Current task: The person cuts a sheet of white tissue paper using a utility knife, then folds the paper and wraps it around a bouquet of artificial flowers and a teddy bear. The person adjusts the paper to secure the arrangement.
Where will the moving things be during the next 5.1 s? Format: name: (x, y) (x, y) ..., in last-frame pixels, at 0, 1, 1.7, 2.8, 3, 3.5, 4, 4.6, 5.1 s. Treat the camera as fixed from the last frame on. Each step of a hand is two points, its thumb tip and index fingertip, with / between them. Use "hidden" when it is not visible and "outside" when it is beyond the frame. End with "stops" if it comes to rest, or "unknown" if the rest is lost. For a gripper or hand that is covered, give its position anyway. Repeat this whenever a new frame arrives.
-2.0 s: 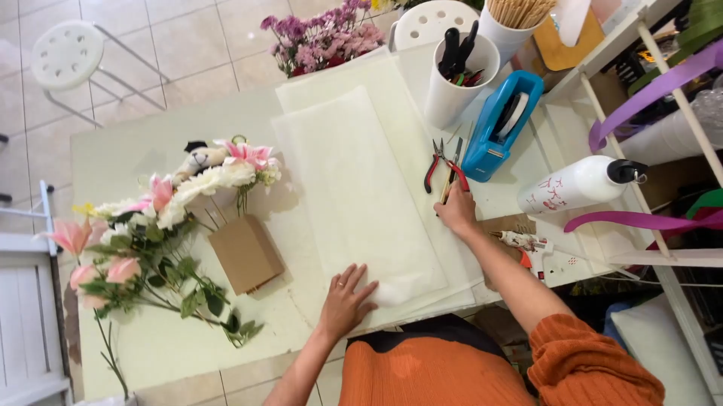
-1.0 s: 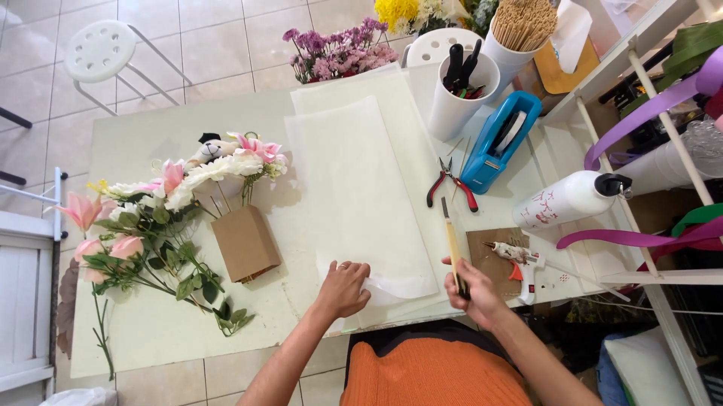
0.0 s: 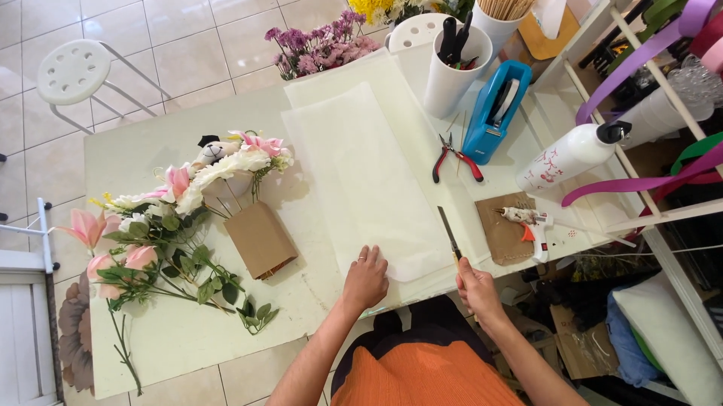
yellow utility knife: (456, 253) (461, 276) (468, 287) (474, 281) (465, 273) (466, 288) (464, 280) (457, 275) (458, 266)
left hand: (382, 278)/(382, 266) (416, 265)/(413, 236) unknown
right hand: (462, 257)/(457, 288) (470, 291)/(469, 286) (472, 298)/(472, 297) (481, 293)/(482, 291) (473, 286)/(474, 283) (475, 302)/(474, 301) (470, 293)/(472, 291) (463, 287)/(465, 285) (468, 280)/(468, 279)

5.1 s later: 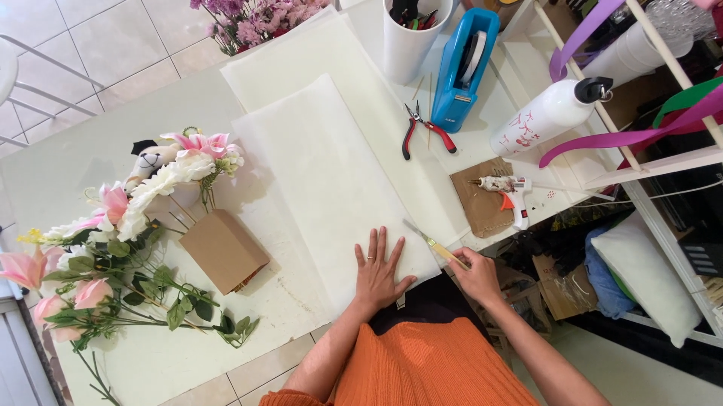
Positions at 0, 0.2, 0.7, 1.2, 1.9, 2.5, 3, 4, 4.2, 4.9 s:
yellow utility knife: (438, 248) (439, 250) (435, 244) (433, 243) (426, 228) (430, 238) (432, 239) (435, 239) (431, 239) (424, 230)
white tissue paper sheet: (337, 192) (339, 191) (338, 192) (342, 202) (342, 205) (350, 217) (356, 225) (362, 231) stops
left hand: (416, 277)/(403, 239) (404, 258)/(387, 222) (404, 258)/(377, 215) (402, 255)/(383, 224) (402, 258)/(376, 213) (400, 267)/(374, 213) (406, 275)/(382, 220) (404, 262)/(383, 215) (407, 267)/(383, 217) (405, 268)/(381, 219)
right hand: (450, 262)/(450, 260) (448, 264)/(450, 261) (444, 258)/(445, 256) (443, 256)/(442, 254) (434, 244)/(436, 241) (440, 251)/(440, 249) (443, 250)/(443, 249) (447, 254)/(446, 253) (442, 253)/(441, 251) (435, 243)/(435, 241)

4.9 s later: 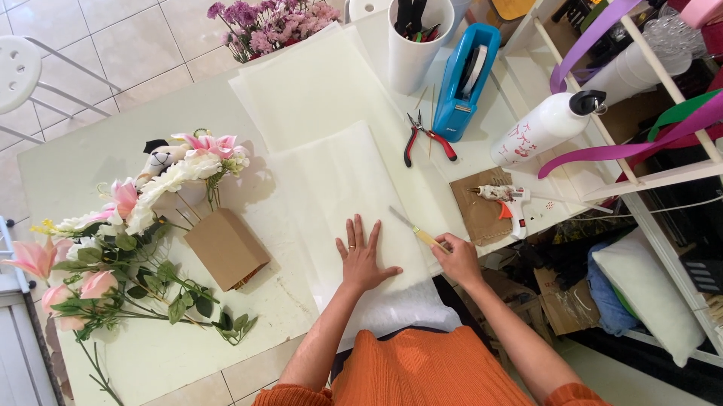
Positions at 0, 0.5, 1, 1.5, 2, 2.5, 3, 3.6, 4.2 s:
yellow utility knife: (423, 235) (428, 244) (428, 233) (422, 238) (427, 232) (423, 229) (424, 225) (415, 208) (409, 199)
left hand: (402, 271)/(380, 222) (405, 267)/(386, 215) (405, 265)/(383, 214) (404, 263)/(378, 215) (405, 263)/(377, 216) (401, 256)/(382, 203) (400, 246)/(378, 208) (400, 243)/(376, 189) (395, 227)/(375, 191)
right hand: (432, 248)/(433, 246) (439, 256)/(437, 253) (437, 250)/(438, 247) (432, 251)/(432, 248) (439, 247)/(437, 244) (434, 243)/(434, 240) (434, 237)/(433, 235) (425, 220)/(426, 220) (420, 208)/(421, 209)

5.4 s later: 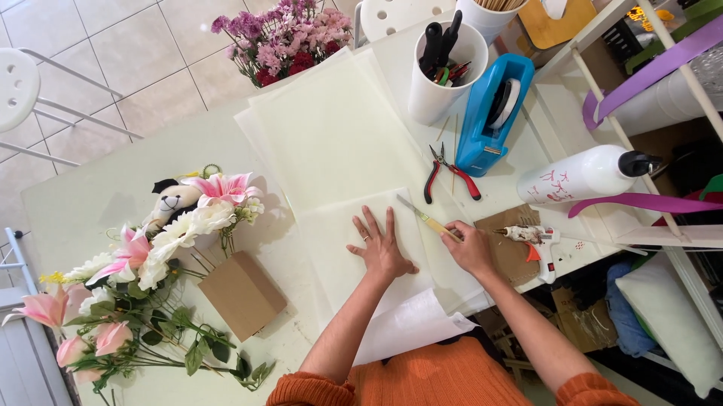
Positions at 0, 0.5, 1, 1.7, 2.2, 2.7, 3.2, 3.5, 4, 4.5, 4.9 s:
yellow utility knife: (432, 223) (427, 212) (422, 207) (424, 204) (422, 232) (418, 208) (446, 167) (451, 187) (506, 204) (488, 207) (451, 217)
white tissue paper sheet: (378, 276) (378, 273) (376, 273) (375, 274) (377, 274) (385, 269) (385, 239) (398, 235) (401, 234) (395, 259) (385, 262)
left hand: (416, 275)/(389, 209) (415, 273)/(387, 207) (416, 273)/(388, 206) (415, 274)/(387, 206) (415, 270)/(383, 207) (339, 247)/(323, 232) (338, 251)/(302, 233) (374, 248)/(329, 206) (336, 238)/(334, 238) (314, 259)/(308, 247) (344, 259)/(333, 246)
right hand: (443, 235)/(444, 233) (440, 226)/(442, 223) (433, 220)/(436, 218) (436, 215)/(436, 214) (417, 254)/(426, 251) (407, 232)/(417, 230) (423, 191)/(430, 187) (441, 212)/(443, 212) (468, 230)/(481, 184) (453, 243)/(466, 195) (423, 264)/(433, 217)

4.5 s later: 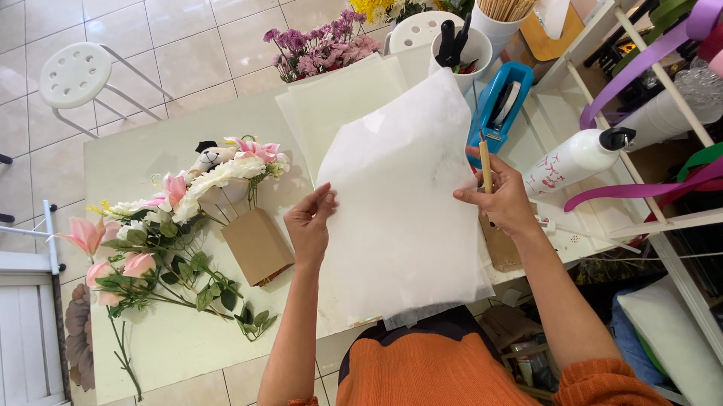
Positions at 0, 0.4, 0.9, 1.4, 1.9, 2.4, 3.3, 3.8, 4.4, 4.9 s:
yellow utility knife: (485, 161) (452, 152) (403, 160) (463, 181) (448, 208) (446, 210) (429, 212) (425, 213) (432, 242) (422, 222)
white tissue paper sheet: (401, 203) (393, 191) (368, 206) (395, 230) (392, 253) (390, 252) (374, 246) stops
left hand: (331, 196)/(328, 185) (358, 188)/(351, 175) (316, 173)/(294, 166) (284, 224)/(325, 204) (350, 247)/(343, 240) (342, 244)/(341, 250) (315, 251)/(313, 242) (403, 261)/(402, 235) (404, 265)/(402, 234) (413, 282)/(398, 231)
right hand: (453, 192)/(467, 152) (425, 196)/(436, 153) (391, 189)/(407, 186) (442, 198)/(455, 192) (435, 229)/(442, 223) (435, 224)/(440, 228) (417, 241)/(425, 230) (413, 241)/(426, 234) (426, 273)/(434, 254) (412, 250)/(423, 233)

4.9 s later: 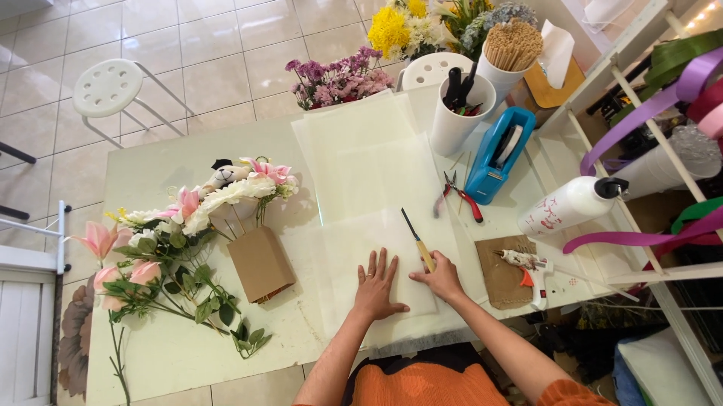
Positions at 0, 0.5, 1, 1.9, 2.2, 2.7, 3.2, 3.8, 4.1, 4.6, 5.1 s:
yellow utility knife: (423, 250) (418, 208) (414, 196) (431, 255) (451, 270) (461, 302) (452, 337) (446, 314) (449, 315) (453, 313) (447, 304)
left hand: (409, 310)/(398, 258) (407, 310)/(394, 256) (407, 307)/(394, 254) (408, 306)/(394, 255) (416, 314)/(408, 263) (409, 291)/(410, 266) (409, 286)/(409, 262) (419, 301)/(407, 260) unknown
right hand: (410, 278)/(422, 261) (402, 231)/(415, 223) (405, 210)/(408, 211) (420, 282)/(429, 267) (430, 289)/(442, 284) (463, 310)/(468, 335) (458, 352)/(463, 357) (447, 329)/(451, 333) (451, 328)/(455, 332) (457, 326)/(461, 331) (449, 317)/(454, 321)

